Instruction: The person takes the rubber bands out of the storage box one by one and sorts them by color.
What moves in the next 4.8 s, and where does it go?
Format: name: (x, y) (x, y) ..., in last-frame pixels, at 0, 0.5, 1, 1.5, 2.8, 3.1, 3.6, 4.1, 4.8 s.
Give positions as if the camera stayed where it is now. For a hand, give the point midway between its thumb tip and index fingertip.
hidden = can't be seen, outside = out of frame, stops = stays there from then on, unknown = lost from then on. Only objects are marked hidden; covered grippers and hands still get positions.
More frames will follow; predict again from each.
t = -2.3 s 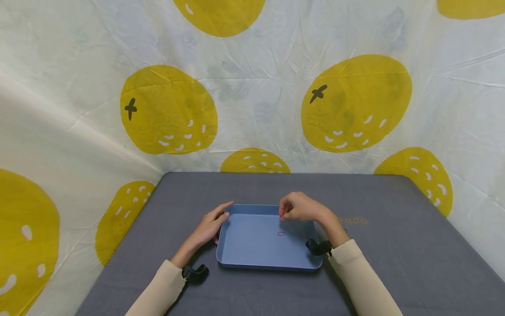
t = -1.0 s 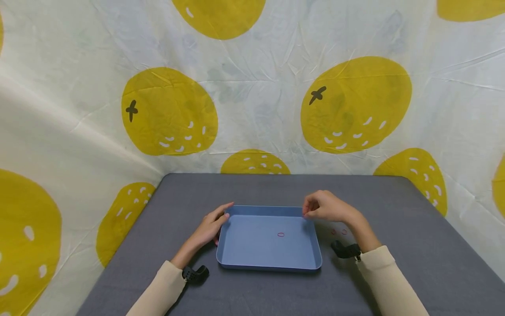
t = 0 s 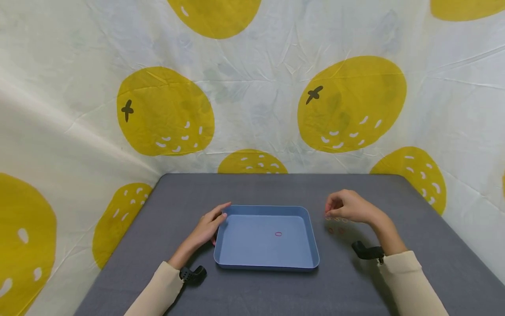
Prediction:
red rubber band: (327, 218) (342, 223) (351, 229) stops
right hand: (334, 216) (350, 222) (360, 230) (359, 232) (356, 228) (353, 224) (349, 222) (345, 222) (327, 212)

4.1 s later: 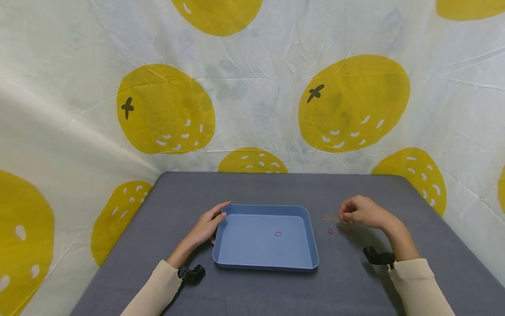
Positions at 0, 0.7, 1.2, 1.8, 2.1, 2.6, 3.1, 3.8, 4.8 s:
right hand: (346, 220) (328, 210) (316, 208) (301, 207) (296, 207) (288, 207) (280, 212) (281, 227) (284, 230)

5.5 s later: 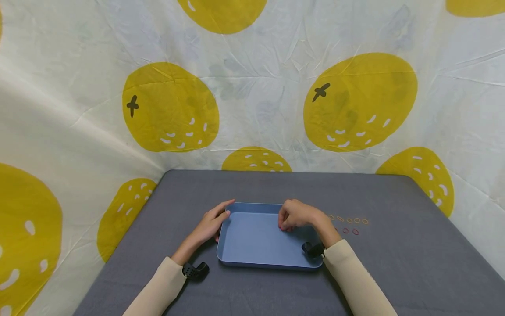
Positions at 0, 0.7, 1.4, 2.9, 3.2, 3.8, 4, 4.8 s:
red rubber band: (282, 229) (282, 228) (283, 228) (282, 228) (282, 229) (283, 225) (284, 223) (290, 218)
right hand: (287, 230) (288, 227) (288, 227) (287, 228) (287, 228) (289, 224) (290, 223) (296, 218)

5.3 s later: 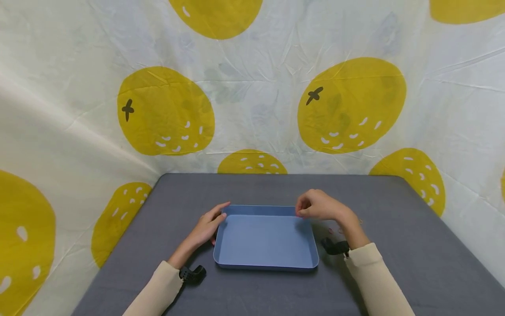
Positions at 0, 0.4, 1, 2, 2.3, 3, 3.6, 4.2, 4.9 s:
red rubber band: (298, 216) (311, 215) (337, 218) (358, 229) stops
right hand: (303, 216) (316, 215) (345, 218) (366, 228) (369, 230) stops

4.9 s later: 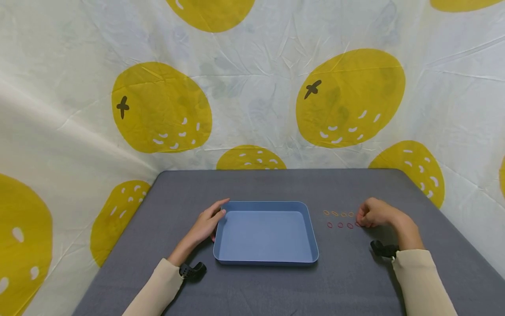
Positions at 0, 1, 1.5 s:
right hand: (368, 225) (363, 217) (359, 214)

